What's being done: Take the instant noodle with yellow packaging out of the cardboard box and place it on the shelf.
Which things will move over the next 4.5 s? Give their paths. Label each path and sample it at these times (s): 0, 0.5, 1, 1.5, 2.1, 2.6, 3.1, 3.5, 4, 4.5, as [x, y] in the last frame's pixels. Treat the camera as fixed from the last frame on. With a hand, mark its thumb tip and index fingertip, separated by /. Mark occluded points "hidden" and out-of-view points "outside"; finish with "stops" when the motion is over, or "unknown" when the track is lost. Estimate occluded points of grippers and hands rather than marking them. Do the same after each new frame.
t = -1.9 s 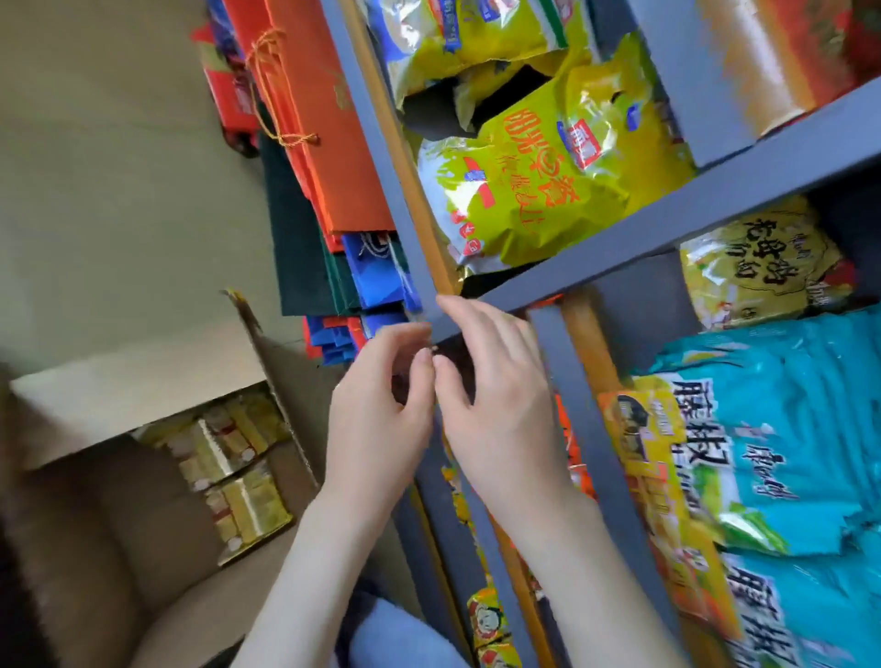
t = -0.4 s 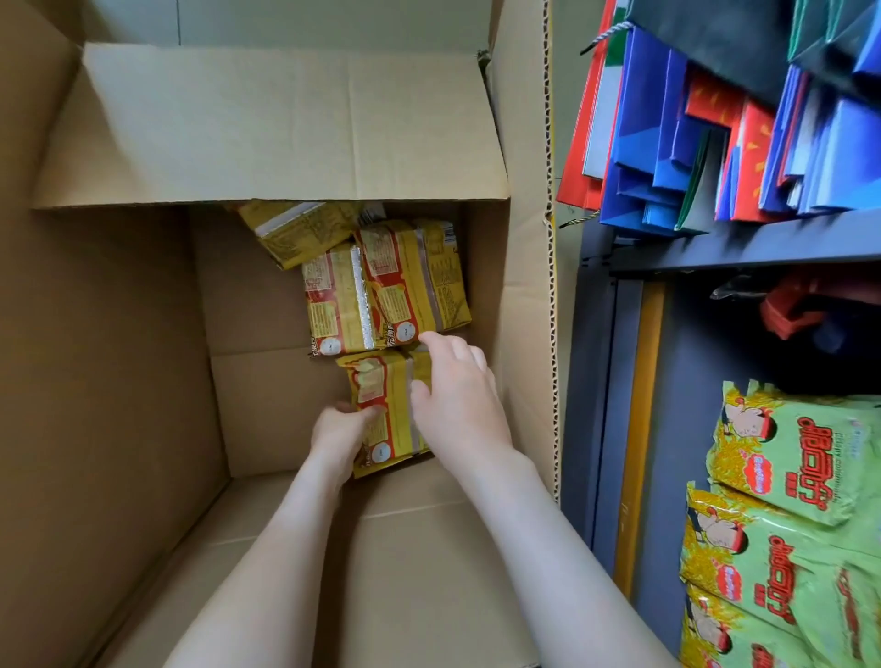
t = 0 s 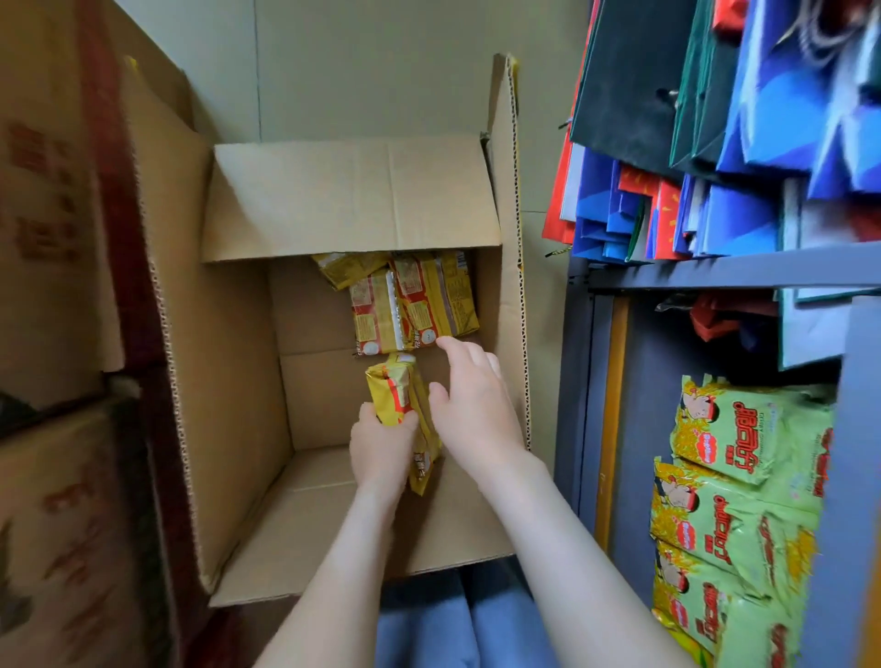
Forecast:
left hand: [413, 401]/[398, 413] [544, 409]/[445, 421] unknown
right hand: [439, 373]/[439, 325] [623, 470]/[578, 355] unknown

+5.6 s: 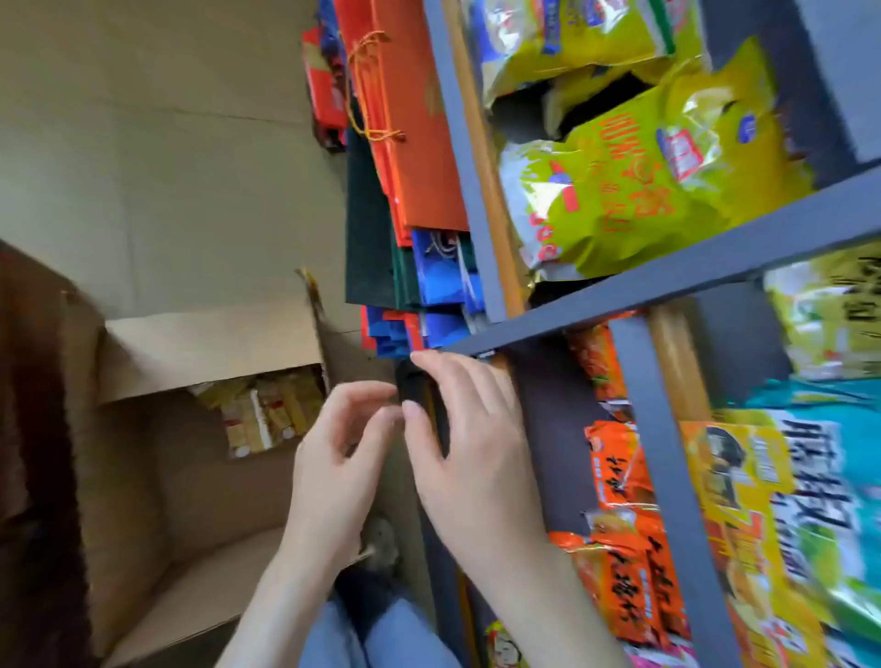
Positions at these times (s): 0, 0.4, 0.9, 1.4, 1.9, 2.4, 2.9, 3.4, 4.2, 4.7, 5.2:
yellow instant noodle packet: [292, 402] [292, 402] [290, 397] [258, 410] [278, 404] [249, 400] [427, 346] [816, 484] outside [846, 295] [873, 293]
left hand: [399, 410]/[404, 397] [257, 459]/[255, 456] [286, 413]/[275, 421] [258, 442]/[253, 446] [293, 418]/[283, 425] [271, 433]/[265, 437] [460, 425]/[427, 404] [760, 421]/[719, 352] outside/[833, 268] [823, 318]/[780, 310] [788, 328]/[851, 287]
right hand: [415, 398]/[414, 352] [278, 435]/[277, 415] [287, 423]/[286, 404] [281, 424]/[285, 404] [291, 428]/[300, 407] [234, 418]/[264, 414] [432, 334]/[429, 352] outside/[869, 419] outside [859, 308]/[868, 295] [880, 326]/outside

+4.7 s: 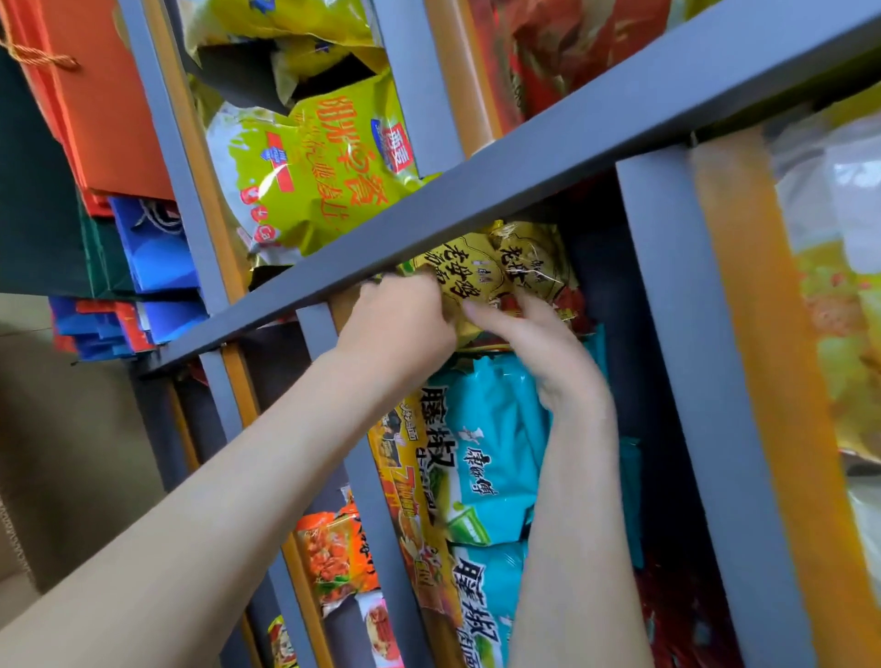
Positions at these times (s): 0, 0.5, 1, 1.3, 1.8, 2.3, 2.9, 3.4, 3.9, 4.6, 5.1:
yellow instant noodle packet: [461, 282] [497, 281] [505, 287] [497, 280] [489, 275] [473, 279] stops
yellow instant noodle packet: outside outside outside outside outside outside outside outside outside outside [354, 428]
left hand: [445, 302]/[425, 295] [444, 308]/[485, 274] [498, 310]/[494, 270] [489, 327]/[497, 282] [459, 318]/[475, 285] [299, 374]/[330, 353] outside outside outside outside [328, 392]/[281, 352]
right hand: [460, 294]/[483, 281] [498, 304]/[537, 249] [514, 313]/[547, 266] [517, 317]/[543, 286] [492, 314]/[504, 291] [340, 369]/[361, 310] outside outside outside outside [351, 441]/[435, 399]

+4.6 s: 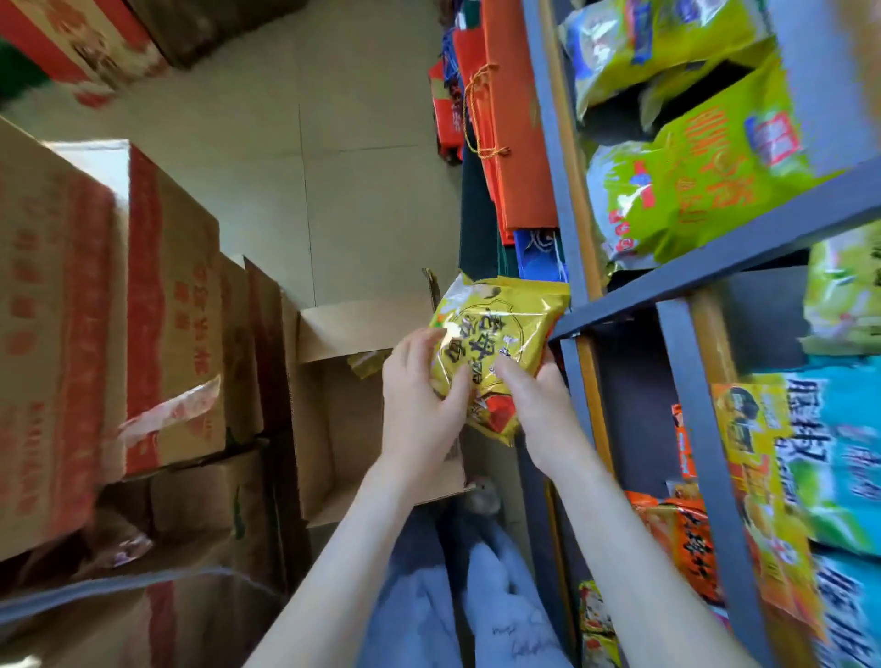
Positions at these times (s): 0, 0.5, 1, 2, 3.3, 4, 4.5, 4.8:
yellow instant noodle packet: [496, 344] [717, 387] [852, 321] [869, 275] outside [771, 305] hidden hidden
left hand: [465, 364]/[449, 332] [705, 346]/[664, 321] [799, 316]/[789, 272] [789, 302]/[812, 259] [830, 287]/[863, 258] [467, 373]/[481, 353] [368, 389]/[356, 388] [364, 352]/[356, 355]
right hand: [489, 360]/[494, 339] [724, 379]/[806, 377] outside [847, 259]/outside [870, 322]/outside [474, 369]/[481, 320] [391, 388]/[394, 367] [391, 370]/[402, 354]

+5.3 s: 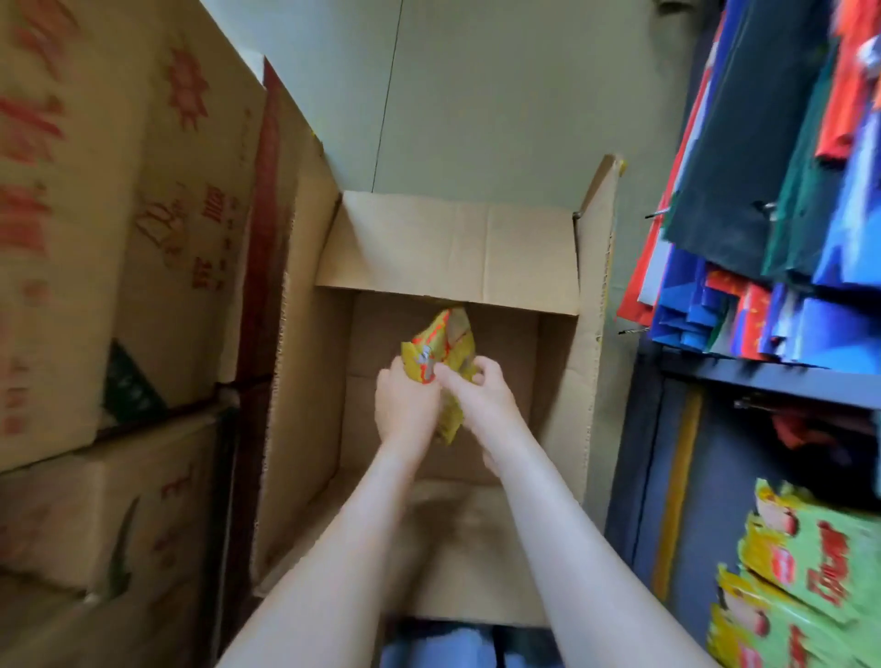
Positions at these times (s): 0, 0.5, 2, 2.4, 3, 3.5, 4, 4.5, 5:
yellow instant noodle packet: [652, 381] [652, 381] [652, 381] [652, 381] [652, 381] [652, 381] [652, 381] [652, 381] [492, 321]

